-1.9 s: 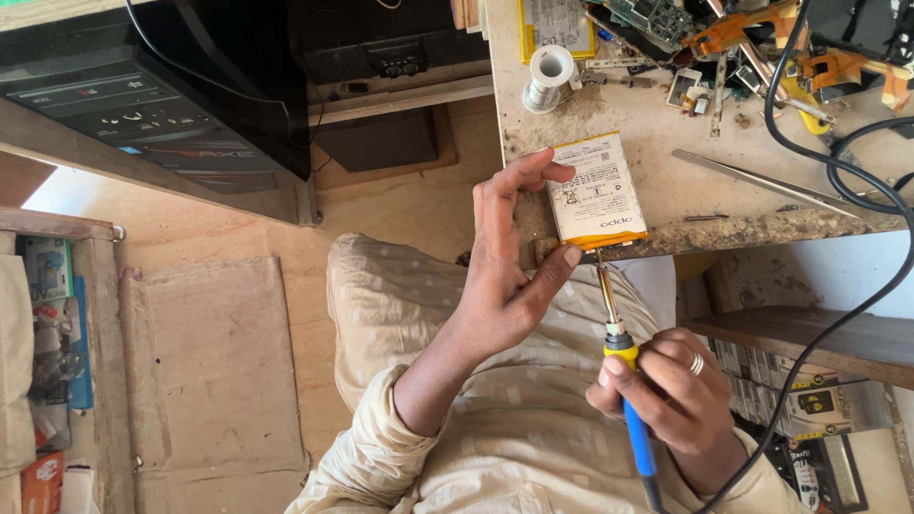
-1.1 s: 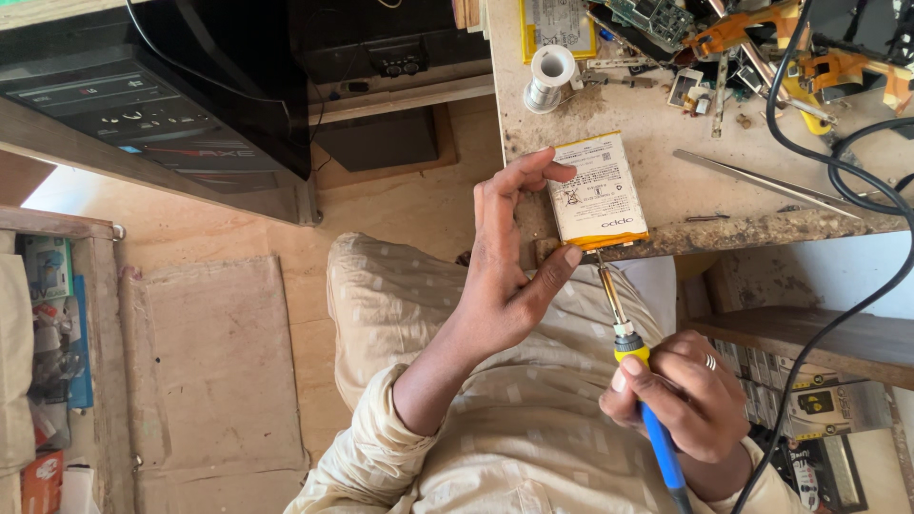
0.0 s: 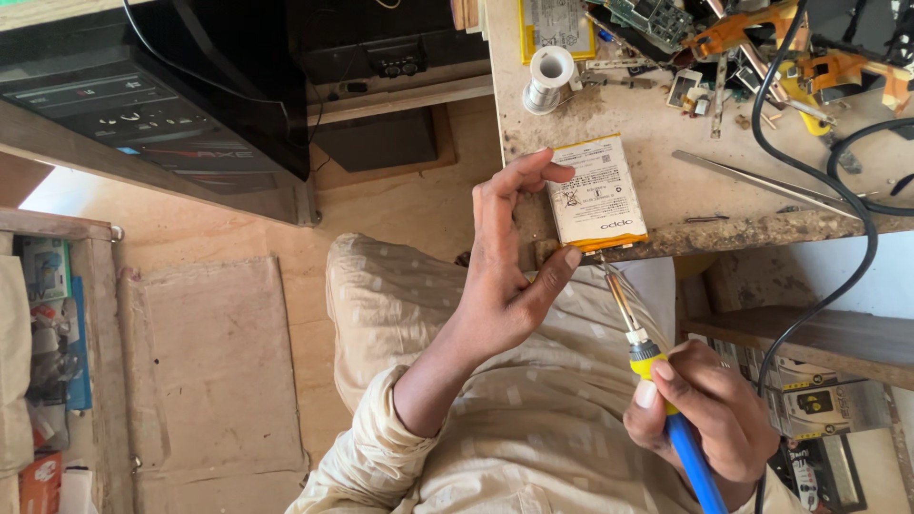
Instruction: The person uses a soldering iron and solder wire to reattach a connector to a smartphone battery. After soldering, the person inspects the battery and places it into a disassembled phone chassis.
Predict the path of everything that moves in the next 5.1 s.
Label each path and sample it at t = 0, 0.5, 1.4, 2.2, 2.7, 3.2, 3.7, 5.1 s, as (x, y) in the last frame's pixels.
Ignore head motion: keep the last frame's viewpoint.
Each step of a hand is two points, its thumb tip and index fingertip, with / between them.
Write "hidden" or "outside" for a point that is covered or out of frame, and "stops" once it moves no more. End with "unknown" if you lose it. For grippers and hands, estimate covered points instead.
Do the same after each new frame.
blue and yellow soldering iron: (648, 366) (645, 361) (645, 362) (646, 358) (639, 356) (641, 356) (641, 355) (715, 379)
left hand: (574, 253)/(537, 163) (576, 253)/(536, 163) (578, 254)/(540, 165) (589, 263)/(538, 165) (582, 258)/(539, 163) (581, 257)/(540, 161) (581, 259)/(541, 161) (585, 269)/(552, 173)
right hand: (654, 373)/(666, 361) (653, 370)/(663, 358) (650, 371)/(666, 356) (652, 366)/(668, 350) (642, 366)/(653, 355) (644, 364)/(658, 353) (644, 363)/(661, 353) (745, 405)/(759, 370)

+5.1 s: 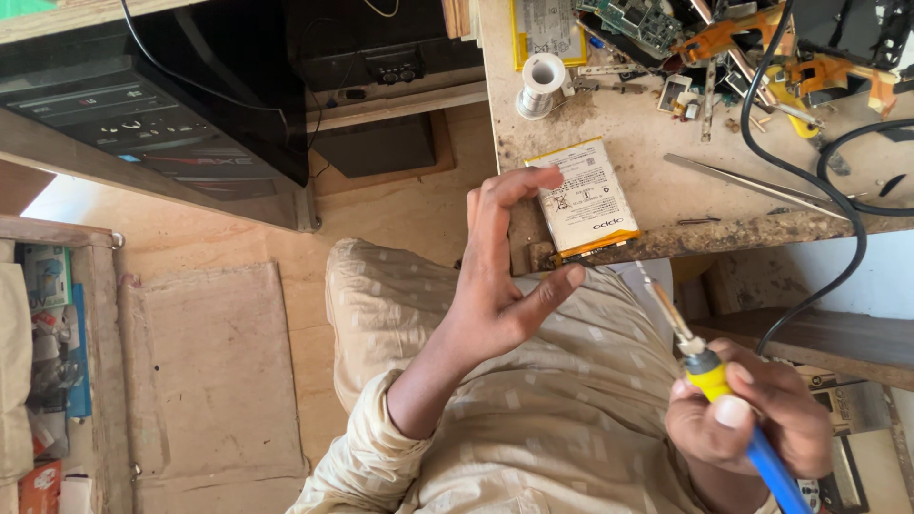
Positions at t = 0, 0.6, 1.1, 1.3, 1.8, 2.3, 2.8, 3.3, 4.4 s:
blue and yellow soldering iron: (711, 380) (741, 380) (741, 382) (738, 386) (742, 387) (765, 385) (773, 373) (801, 302) (817, 177)
white spool of solder wire: (540, 84) (540, 84) (540, 84) (540, 84) (540, 84) (540, 84) (540, 84) (540, 84) (498, 215)
left hand: (581, 271)/(547, 176) (589, 263)/(599, 254) (590, 268)/(592, 259) (580, 272)/(596, 263) (602, 260)/(600, 252) (593, 216)/(592, 205) (569, 199)/(563, 187) (517, 163)/(507, 151) (515, 227)/(488, 187)
right hand: (741, 405)/(755, 371) (783, 401)/(786, 373) (777, 396)/(780, 376) (768, 382)/(755, 373) (771, 395)/(756, 383) (805, 400)/(804, 372) (825, 398)/(820, 360) (813, 327)/(836, 301) (827, 212)/(849, 176)

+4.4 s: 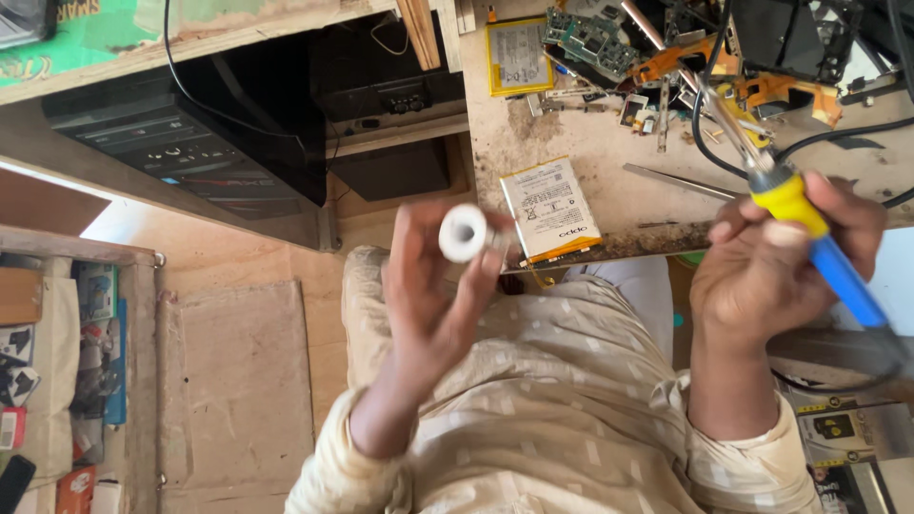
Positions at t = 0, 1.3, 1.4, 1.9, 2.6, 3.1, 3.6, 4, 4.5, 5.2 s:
blue and yellow soldering iron: (783, 200) (700, 270) (721, 273) (802, 316) (771, 350) (686, 365) (670, 369) stops
white spool of solder wire: (468, 234) (516, 358) (510, 362) (523, 318) (518, 307) (530, 315) (532, 326) stops
left hand: (492, 246)/(468, 210) (569, 355)/(555, 342) (563, 351)/(546, 342) (541, 302)/(534, 289) (544, 281)/(537, 270) (542, 306)/(543, 287) (540, 321)/(542, 299) stops
right hand: (790, 233)/(815, 199) (635, 310)/(685, 305) (658, 316)/(696, 311) (799, 350)/(832, 308) (779, 386)/(817, 342) (693, 370)/(702, 349) (677, 376)/(693, 346) (675, 377)/(690, 345) stops

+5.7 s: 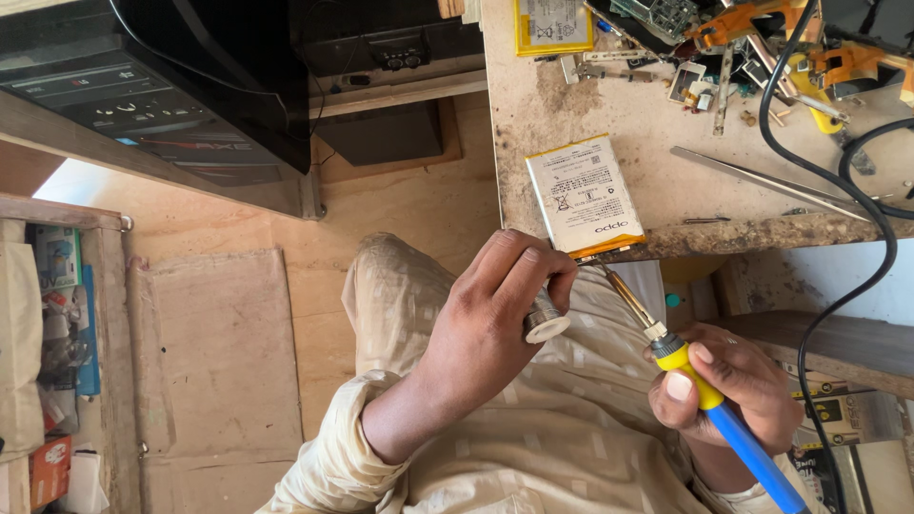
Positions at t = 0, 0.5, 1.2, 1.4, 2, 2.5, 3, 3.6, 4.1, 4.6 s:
right hand: (682, 367)/(704, 339) (680, 373)/(701, 345) (683, 370)/(706, 341) (683, 373)/(704, 345) (681, 370)/(699, 346) (675, 370)/(700, 348) (664, 372)/(685, 356) (668, 377)/(694, 359) (676, 379)/(700, 361) (664, 377)/(689, 357)

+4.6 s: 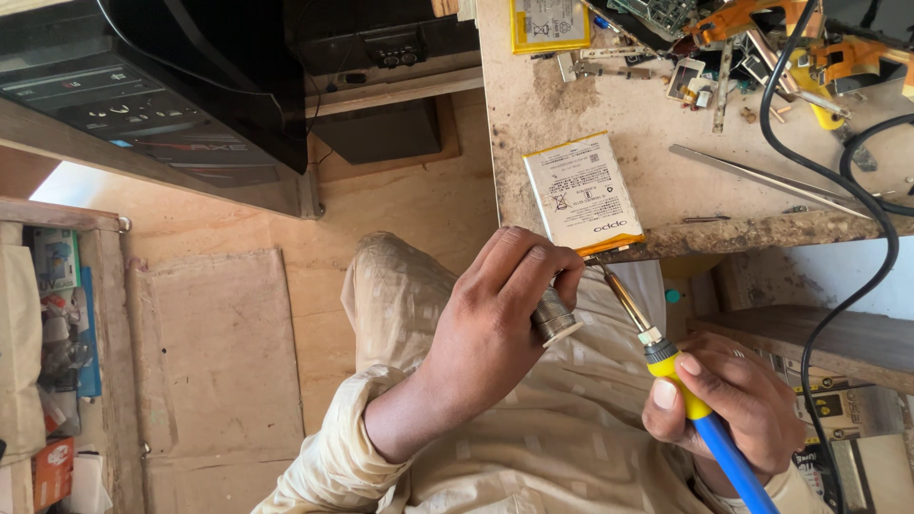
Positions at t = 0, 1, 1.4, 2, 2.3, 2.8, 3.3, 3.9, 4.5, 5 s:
blue and yellow soldering iron: (667, 367) (665, 371) (661, 368) (659, 366) (664, 377) (661, 367) (659, 367) (660, 367) (676, 376) (739, 390)
white spool of solder wire: (554, 318) (554, 317) (555, 318) (555, 317) (552, 318) (553, 319) (552, 319) (553, 319) (556, 318) (517, 333)
left hand: (556, 304)/(565, 283) (554, 302)/(565, 280) (554, 303)/(565, 280) (552, 305)/(563, 282) (549, 303)/(562, 283) (551, 304)/(562, 282) (550, 302)/(561, 285) (551, 305)/(564, 282) (555, 300)/(566, 280) (575, 295)/(543, 277)
right hand: (666, 374)/(691, 354) (666, 381)/(688, 361) (658, 378)/(689, 363) (657, 375)/(685, 359) (664, 382)/(686, 364) (659, 373)/(688, 361) (658, 375)/(687, 362) (658, 374)/(686, 361) (675, 386)/(702, 371) (742, 397)/(779, 380)

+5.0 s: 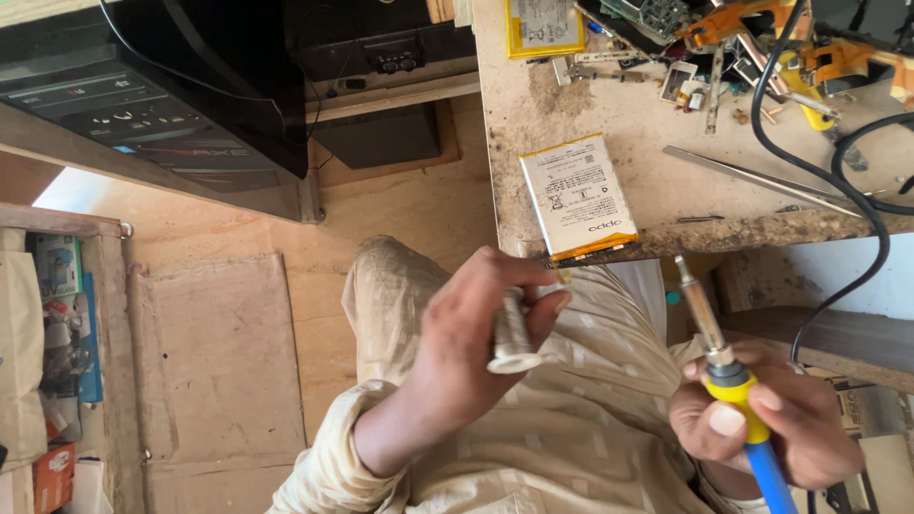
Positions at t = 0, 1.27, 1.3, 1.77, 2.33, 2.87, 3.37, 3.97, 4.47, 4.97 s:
blue and yellow soldering iron: (731, 391) outside outside hidden hidden hidden hidden hidden hidden hidden
white Oppo phone battery: (578, 197) (578, 197) (578, 197) (578, 197) (578, 197) (596, 193) (626, 184) (585, 298) (580, 339) (578, 355)
white spool of solder wire: (511, 336) (541, 50) (542, 52) (549, 70) stops
left hand: (567, 298)/(536, 280) (538, 84)/(527, 31) (538, 88)/(528, 30) (519, 149)/(498, 82) (466, 248)/(471, 231) (560, 203)/(632, 180) (554, 189)/(603, 159) (496, 257)/(518, 242) (503, 293)/(524, 274) (508, 312)/(525, 295)
right hand: (735, 398)/(771, 380) outside outside outside outside (708, 259)/(713, 241) (771, 259)/(781, 243) (706, 417)/(739, 367) (668, 459)/(720, 363) (627, 435)/(611, 349)

